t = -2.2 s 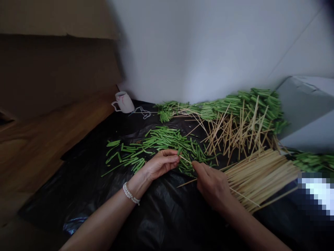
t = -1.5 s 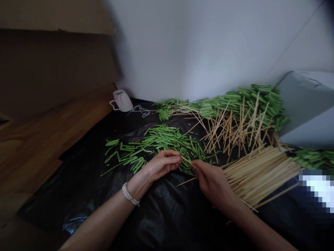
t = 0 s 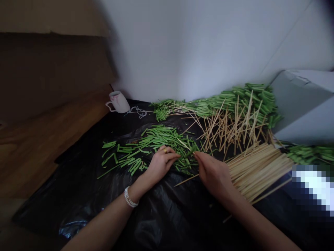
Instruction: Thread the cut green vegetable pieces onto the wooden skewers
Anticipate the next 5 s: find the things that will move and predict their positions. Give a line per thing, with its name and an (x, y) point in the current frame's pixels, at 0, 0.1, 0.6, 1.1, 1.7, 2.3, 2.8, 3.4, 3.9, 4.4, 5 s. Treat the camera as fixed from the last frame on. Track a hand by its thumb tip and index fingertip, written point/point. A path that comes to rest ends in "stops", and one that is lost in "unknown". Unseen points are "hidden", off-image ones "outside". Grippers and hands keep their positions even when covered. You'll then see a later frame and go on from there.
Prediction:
wooden skewer: (205, 165) (205, 165) (203, 165) (200, 174) (199, 174) (199, 174) (199, 175) (199, 175) (201, 171) (200, 172) (198, 175)
cut green vegetable piece: (192, 151) (193, 151) (192, 152) (186, 159) (185, 159) (185, 159) (184, 160) (185, 159) (188, 155) (187, 156) (183, 160)
cut green vegetable piece: hidden hidden (167, 147) (171, 141) (172, 142) (172, 144) (173, 150) (184, 158) (187, 154) (186, 154) (182, 159)
left hand: (179, 158)/(184, 156) (178, 159)/(184, 157) (173, 149)/(174, 146) (171, 147)/(173, 144) (171, 147)/(173, 145) (170, 147)/(171, 145) (176, 154)/(175, 154) (184, 162)/(184, 159) (158, 144)/(159, 143) (156, 144)/(158, 145) (170, 147)/(171, 144)
right hand: (197, 159)/(193, 156) (197, 159)/(193, 156) (196, 160)/(191, 157) (189, 164)/(187, 172) (188, 164)/(187, 172) (188, 165)/(187, 174) (187, 167)/(186, 175) (188, 163)/(187, 171) (190, 160)/(188, 166) (189, 161)/(187, 167) (186, 164)/(184, 171)

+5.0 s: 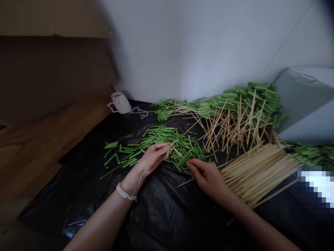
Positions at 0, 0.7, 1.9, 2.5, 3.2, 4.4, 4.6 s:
cut green vegetable piece: (185, 160) (185, 161) (185, 162) (191, 154) (189, 155) (183, 163) (183, 163)
cut green vegetable piece: (184, 160) (184, 160) (184, 161) (190, 153) (188, 154) (182, 162) (182, 162)
cut green vegetable piece: (169, 150) (171, 149) (181, 160) (189, 152) (187, 153) (181, 160) (181, 160)
left hand: (172, 147)/(173, 145) (172, 148)/(174, 146) (180, 159)/(180, 158) (164, 143)/(163, 143) (169, 155)/(168, 154) (171, 149)/(171, 147) (172, 150)/(172, 148)
right hand: (188, 165)/(186, 171) (189, 165)/(188, 173) (189, 167)/(188, 175) (193, 160)/(191, 165) (192, 161)/(189, 166) (187, 167)/(186, 175) (187, 167)/(186, 175)

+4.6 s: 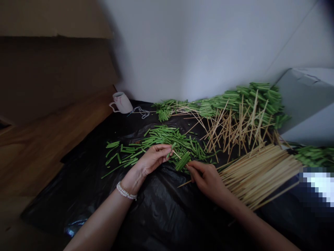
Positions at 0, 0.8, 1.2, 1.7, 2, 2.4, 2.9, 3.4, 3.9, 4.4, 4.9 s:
cut green vegetable piece: (184, 163) (185, 164) (186, 160) (191, 156) (189, 157) (189, 157) (185, 160) (185, 161) stops
cut green vegetable piece: (183, 162) (184, 162) (185, 159) (190, 155) (188, 155) (188, 156) (184, 159) (184, 160) stops
cut green vegetable piece: (182, 160) (183, 161) (184, 157) (188, 153) (187, 154) (187, 155) (183, 157) (183, 159) stops
cut green vegetable piece: (171, 151) (176, 149) (181, 155) (187, 152) (186, 153) (185, 153) (182, 156) (181, 157) stops
cut green vegetable piece: hidden hidden hidden hidden hidden hidden (171, 146) (173, 147) (175, 148) (175, 149) (177, 153)
left hand: (173, 150)/(173, 148) (176, 154)/(175, 152) (174, 148)/(176, 152) (163, 155)/(168, 153) (162, 155)/(167, 154) (165, 147)/(169, 146) (172, 148)/(173, 146) (173, 149)/(173, 147) (174, 151)/(175, 148) (174, 151)/(173, 150) (177, 156)/(176, 155)
right hand: (188, 167)/(187, 175) (188, 167)/(190, 177) (190, 164)/(189, 172) (193, 161)/(191, 168) (192, 162)/(189, 168) (191, 162)/(189, 169) (189, 165)/(188, 173) (189, 166)/(188, 174) (188, 167)/(188, 175) (188, 167)/(190, 178) (188, 168)/(189, 179)

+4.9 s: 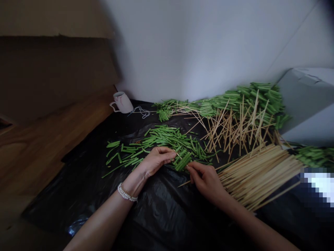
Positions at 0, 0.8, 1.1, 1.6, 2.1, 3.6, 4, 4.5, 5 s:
wooden skewer: (199, 178) (206, 170) (206, 171) (206, 171) (202, 172) (200, 177) (200, 177) (205, 169) (205, 170)
cut green vegetable piece: (185, 163) (193, 154) (192, 155) (192, 155) (188, 158) (185, 162) (186, 162) (193, 154) (192, 155)
cut green vegetable piece: (184, 162) (192, 152) (191, 153) (191, 154) (187, 156) (184, 161) (184, 161) (192, 153) (191, 153)
cut green vegetable piece: (183, 160) (191, 151) (190, 152) (190, 152) (186, 155) (183, 159) (183, 159) (190, 151) (189, 152)
cut green vegetable piece: (181, 159) (189, 149) (188, 150) (188, 150) (184, 153) (182, 157) (182, 158) (189, 149) (188, 150)
cut green vegetable piece: (177, 153) (187, 147) (186, 148) (186, 149) (182, 151) (180, 156) (180, 157) (187, 147) (186, 148)
cut green vegetable piece: hidden hidden hidden hidden (173, 146) (176, 150) (178, 154) (185, 145) (184, 146)
left hand: (178, 155)/(177, 155) (172, 151)/(173, 151) (175, 155)/(175, 153) (174, 154)/(175, 153) (173, 148)/(174, 144) (176, 153)/(175, 151) (178, 154)/(177, 153) (168, 147)/(171, 147) (168, 150)/(172, 151)
right hand: (188, 168)/(190, 179) (194, 159)/(192, 164) (194, 160)/(191, 165) (194, 160)/(192, 167) (191, 163)/(190, 171) (189, 166)/(192, 177) (190, 165)/(192, 176) (195, 159)/(192, 164) (193, 160)/(192, 166)

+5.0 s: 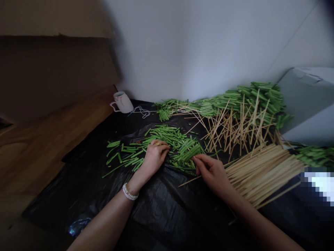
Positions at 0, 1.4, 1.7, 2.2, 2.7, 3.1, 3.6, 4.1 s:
wooden skewer: (206, 169) (203, 171) (201, 173) (201, 174) (200, 175) (201, 175) (200, 176) (202, 174)
cut green vegetable piece: (193, 154) (189, 157) (187, 159) (187, 160) (186, 161) (186, 160) (185, 162) (183, 156)
cut green vegetable piece: (192, 153) (187, 156) (186, 158) (186, 158) (185, 159) (185, 159) (184, 160) (182, 155)
cut green vegetable piece: (190, 151) (186, 154) (185, 156) (185, 157) (184, 158) (184, 158) (183, 159) (181, 153)
cut green vegetable piece: (188, 149) (184, 152) (184, 154) (183, 155) (182, 156) (182, 156) (182, 157) (179, 151)
cut green vegetable piece: (186, 148) (183, 150) (182, 152) (181, 154) (180, 155) (181, 155) (180, 156) (178, 148)
cut green vegetable piece: (184, 146) (181, 148) (180, 150) (180, 151) (179, 153) (179, 153) (178, 154) (176, 146)
cut green vegetable piece: hidden (173, 142) (175, 143) (176, 143) (176, 146) (176, 147) (177, 148) (174, 145)
left hand: (168, 150)/(172, 150) (174, 147)/(173, 144) (174, 148)/(175, 144) (174, 148)/(175, 144) (174, 149)/(175, 146) (175, 150)/(175, 146) (177, 153)/(175, 152) (178, 153)/(178, 153)
right hand: (194, 159)/(192, 166) (191, 162)/(190, 170) (190, 164)/(190, 173) (190, 165)/(191, 175) (189, 165)/(189, 174) (189, 165)/(190, 175) (189, 165)/(191, 176) (190, 164)/(188, 171)

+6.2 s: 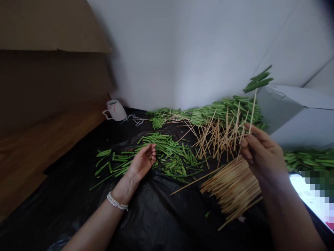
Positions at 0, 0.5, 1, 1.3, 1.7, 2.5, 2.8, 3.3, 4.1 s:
wooden skewer: (253, 114) (245, 127) stops
wooden skewer: hidden hidden hidden hidden hidden (237, 167) (231, 171) (220, 175) (221, 172)
left hand: (151, 146)/(155, 145) (164, 153)/(165, 156) (165, 154)/(167, 157) (165, 154)/(167, 156) (165, 154)/(167, 156) (165, 154)/(167, 156) (164, 153)/(165, 155) (154, 150)/(155, 140) (165, 158)/(170, 152)
right hand: (247, 135)/(245, 124) (238, 141)/(236, 136) (230, 172)/(222, 174) (224, 169)/(221, 172) (225, 170)/(221, 174) (223, 169)/(221, 174) (212, 172)/(212, 180) (194, 174)/(184, 174) (198, 171)/(186, 167)

